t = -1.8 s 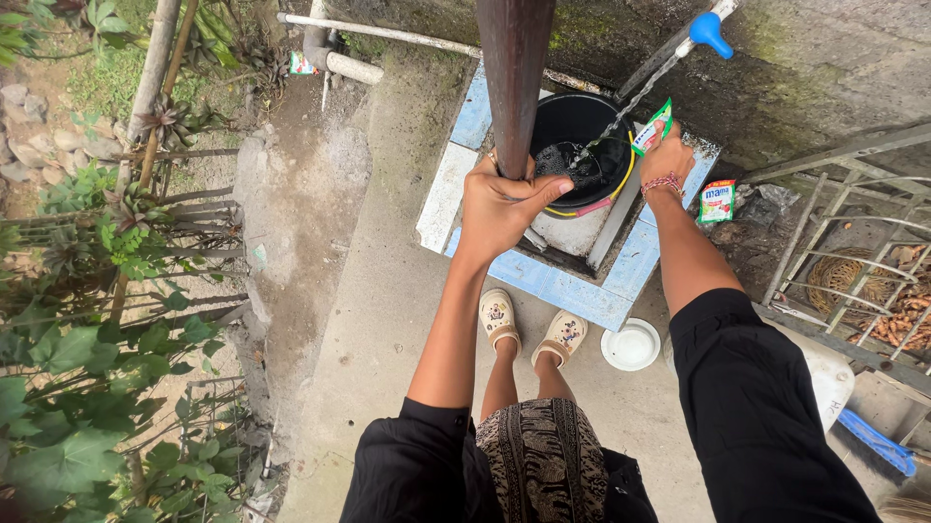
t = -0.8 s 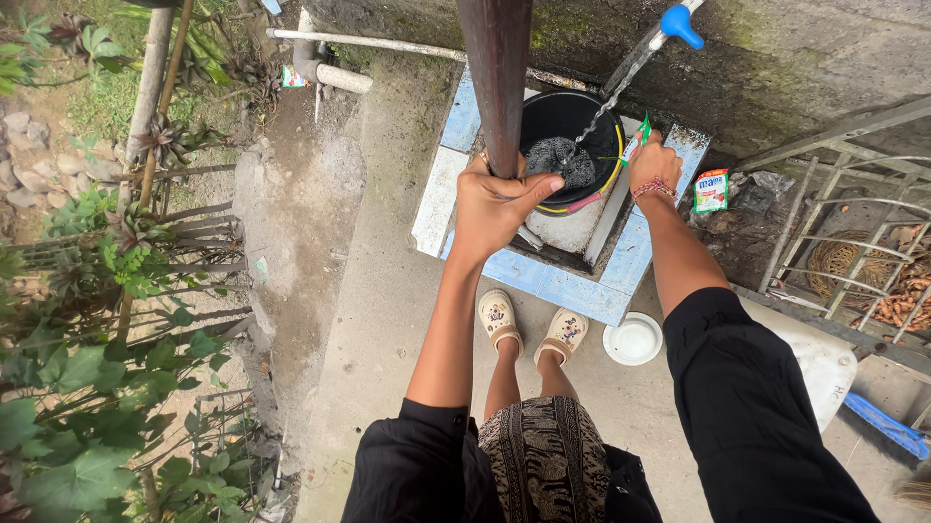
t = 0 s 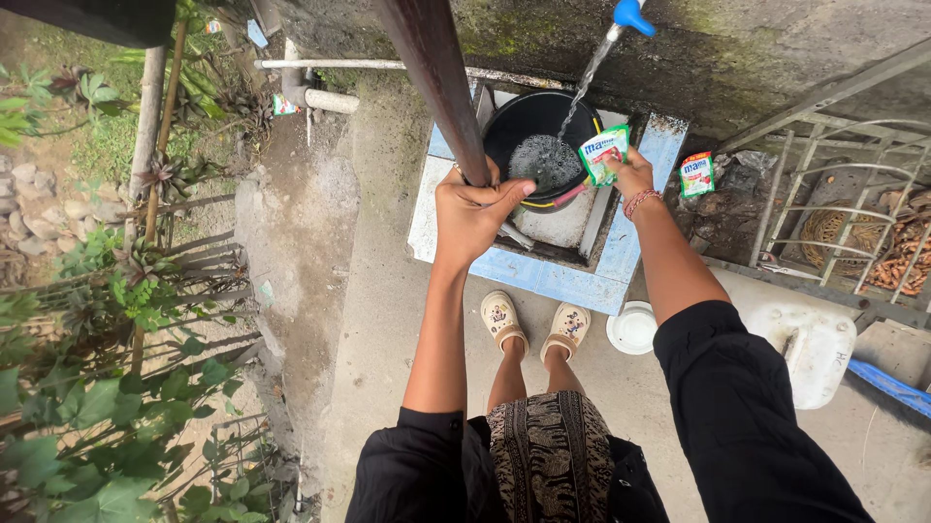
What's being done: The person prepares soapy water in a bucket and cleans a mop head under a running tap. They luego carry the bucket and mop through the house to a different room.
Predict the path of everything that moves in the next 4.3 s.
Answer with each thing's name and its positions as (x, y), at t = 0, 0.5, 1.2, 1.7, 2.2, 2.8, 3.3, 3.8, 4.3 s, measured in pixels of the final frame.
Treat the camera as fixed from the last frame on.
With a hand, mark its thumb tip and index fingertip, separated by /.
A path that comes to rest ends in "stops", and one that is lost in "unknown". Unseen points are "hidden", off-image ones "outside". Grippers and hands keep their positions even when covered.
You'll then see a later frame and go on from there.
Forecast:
mop with brown wooden handle: (458, 128) (479, 120) (407, 129) (401, 125) (399, 120) (422, 98) (443, 82) (438, 78) (431, 73)
green and white soap sachet: (604, 153) (726, 195) (638, 126) stops
left hand: (534, 188)/(525, 180) (564, 205)/(556, 195) (548, 200)/(541, 193) (527, 186)/(518, 173) (524, 180)/(515, 167) (523, 167)/(515, 162) (530, 157)/(522, 150) (523, 147)/(517, 144) (514, 144)/(507, 144)
right hand: (606, 152)/(606, 145) (738, 204)/(747, 193) (584, 111)/(571, 108) (588, 66)/(586, 67) (582, 76)/(586, 74) (597, 66)/(590, 61) (603, 88)/(586, 83) (683, 21)/(658, 24) (614, 23)/(644, 35)

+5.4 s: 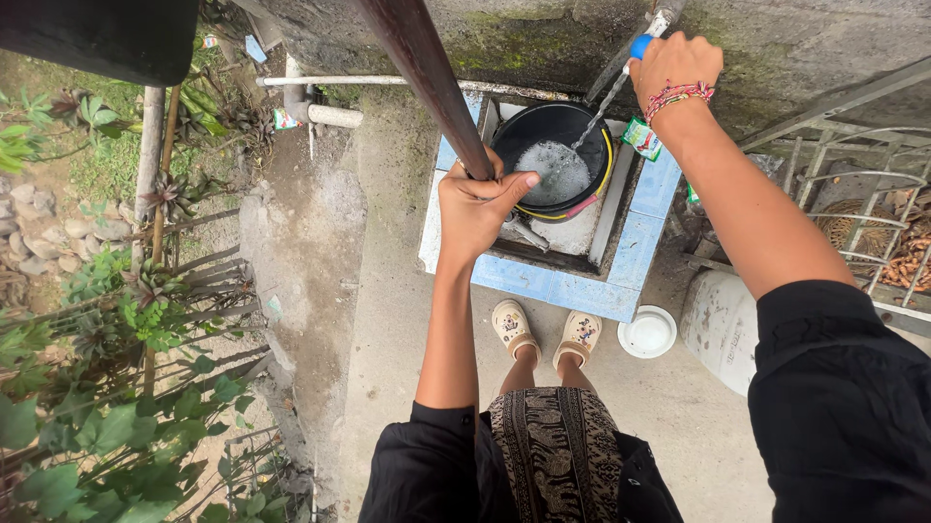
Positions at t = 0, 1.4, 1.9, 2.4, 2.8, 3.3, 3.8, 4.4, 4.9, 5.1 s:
mop with brown wooden handle: (454, 123) (384, 149) (383, 152) (427, 134) (533, 102) (555, 55) outside outside (307, 162) (322, 215)
black bucket with yellow handle: (553, 160) (553, 159) (591, 190) (639, 250) (655, 257) stops
left hand: (535, 181)/(527, 178) (504, 192)/(496, 179) (496, 186)/(488, 172) (533, 170)/(525, 161) (621, 146)/(611, 140) (642, 91)/(638, 62) (623, 29)/(621, 7) (551, 33)/(556, 20) (507, 204)/(482, 182) (571, 177)/(545, 138)
right hand: (635, 58)/(663, 62) (568, 195)/(571, 209) (602, 248)/(609, 233) (671, 304)/(679, 296) (639, 212)/(626, 209) (606, 69)/(621, 75) (672, 65)/(669, 41) (608, 140)/(589, 155) (624, 148)/(604, 133) (633, 149)/(612, 142)

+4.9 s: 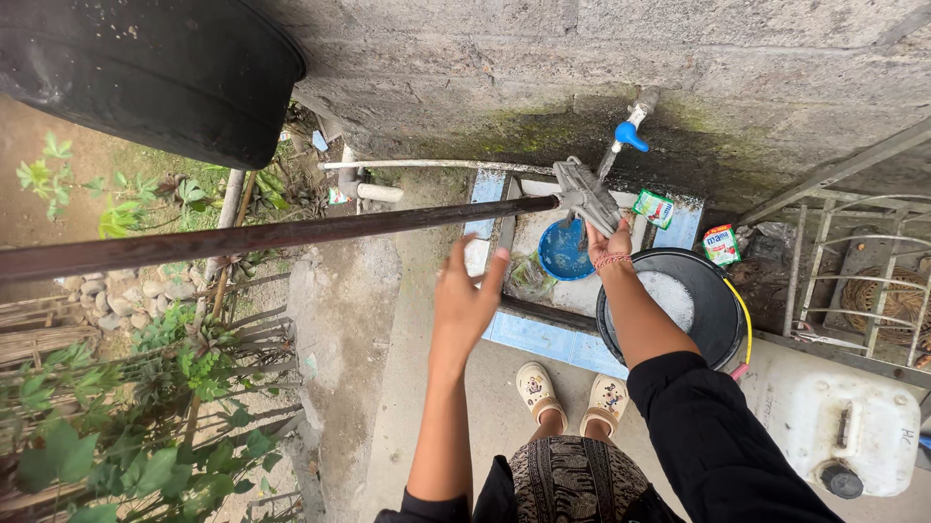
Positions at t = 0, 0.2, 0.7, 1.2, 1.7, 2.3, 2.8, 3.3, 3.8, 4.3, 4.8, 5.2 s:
mop with brown wooden handle: (349, 227) (358, 269) (450, 347) (432, 363) (423, 352) (436, 364) (453, 354) (453, 353) (434, 361) (405, 341) (389, 337) (373, 450)
left hand: (501, 253)/(484, 237) (567, 236)/(543, 204) (554, 234)/(527, 253) (552, 241)/(527, 263) (564, 234)/(537, 255) (550, 233)/(528, 254) (556, 215)/(537, 236) (559, 220)/(539, 239) (561, 222)/(538, 243) (567, 223)/(537, 243) (569, 223)/(535, 244) (559, 246)/(536, 263)
right hand: (624, 214)/(606, 202) (632, 215)/(614, 209) (622, 200)/(641, 201) (601, 167)/(595, 165) (621, 165)/(606, 167) (602, 160)/(597, 150) (620, 162)/(619, 152) (629, 165)/(623, 157) (616, 170)/(610, 161) (618, 163)/(610, 157) (650, 130)/(640, 139) (661, 160)/(647, 159)

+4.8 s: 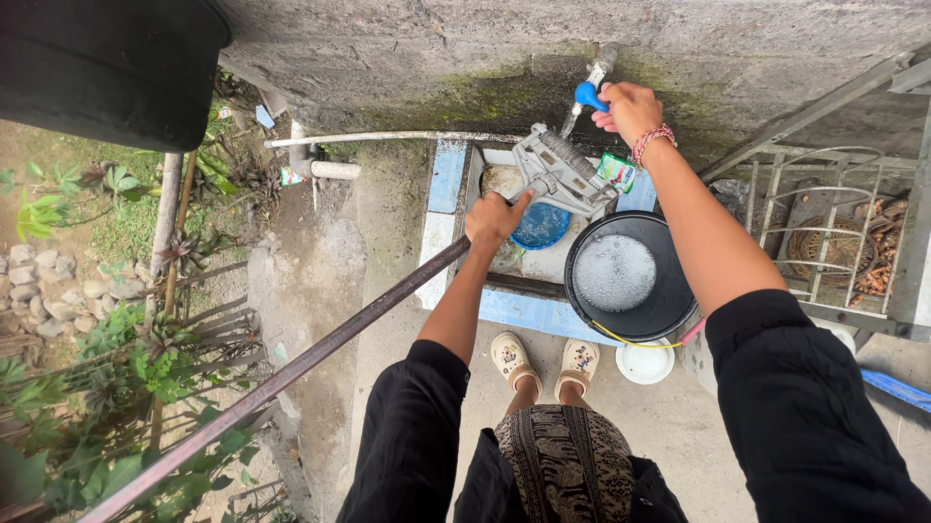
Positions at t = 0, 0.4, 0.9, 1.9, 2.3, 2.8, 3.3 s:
mop with brown wooden handle: (356, 323) (349, 438) (472, 303) (469, 284) (445, 283) (463, 281) (490, 278)
left hand: (535, 193)/(502, 216) (526, 217)/(504, 236) (520, 223)/(497, 233) (521, 236)/(501, 236) (495, 234)/(479, 235) (513, 221)/(494, 222) (533, 225)/(519, 224)
right hand: (612, 91)/(603, 101) (624, 122)/(610, 122) (577, 145)/(565, 139) (588, 156)/(575, 140) (568, 181)/(566, 182) (616, 90)/(607, 91) (571, 107)/(589, 121)

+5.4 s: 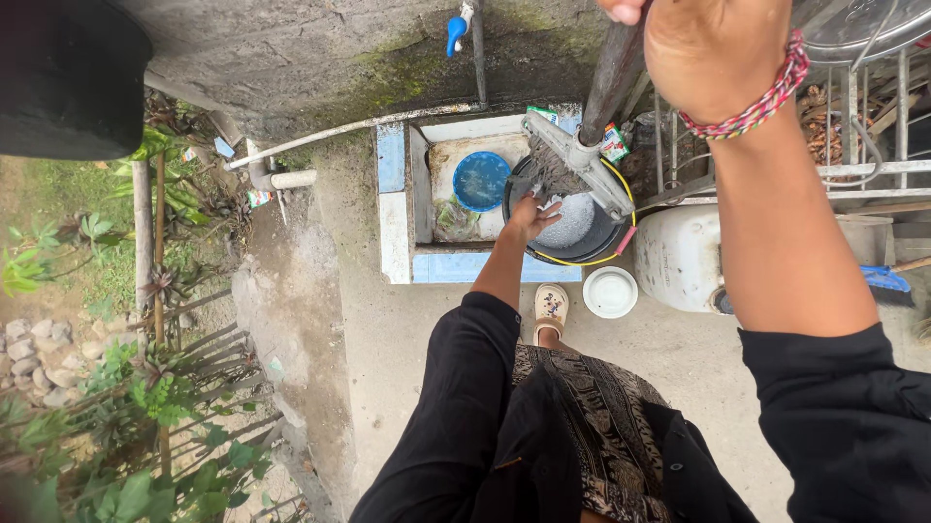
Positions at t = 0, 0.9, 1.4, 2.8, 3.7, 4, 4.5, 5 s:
mop with brown wooden handle: hidden outside (605, 66) (609, 88) (669, 131) (857, 342) outside outside
black bucket with yellow handle: (567, 208) (567, 208) (567, 208) (567, 208) (580, 266) (646, 382) outside outside
left hand: (547, 194)/(554, 185) (512, 216)/(504, 219) (513, 175)/(503, 161) (607, 160)/(590, 180) (627, 273)/(619, 269) (736, 411)/(749, 401) outside outside

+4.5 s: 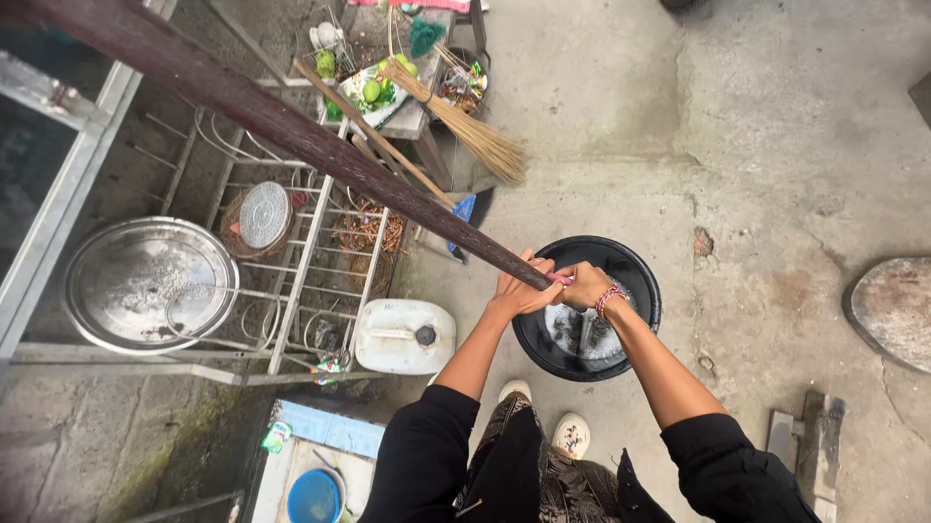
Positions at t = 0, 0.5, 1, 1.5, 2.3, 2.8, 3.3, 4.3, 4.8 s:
mop with brown wooden handle: (444, 222) outside outside outside outside outside outside outside outside
black bucket with yellow handle: (586, 308) (616, 43) outside outside outside outside outside outside outside
left hand: (559, 282)/(543, 277) (616, 42)/(602, 55) outside outside outside outside outside outside outside
right hand: (547, 298)/(551, 279) (601, 57)/(611, 47) outside outside outside outside outside outside outside

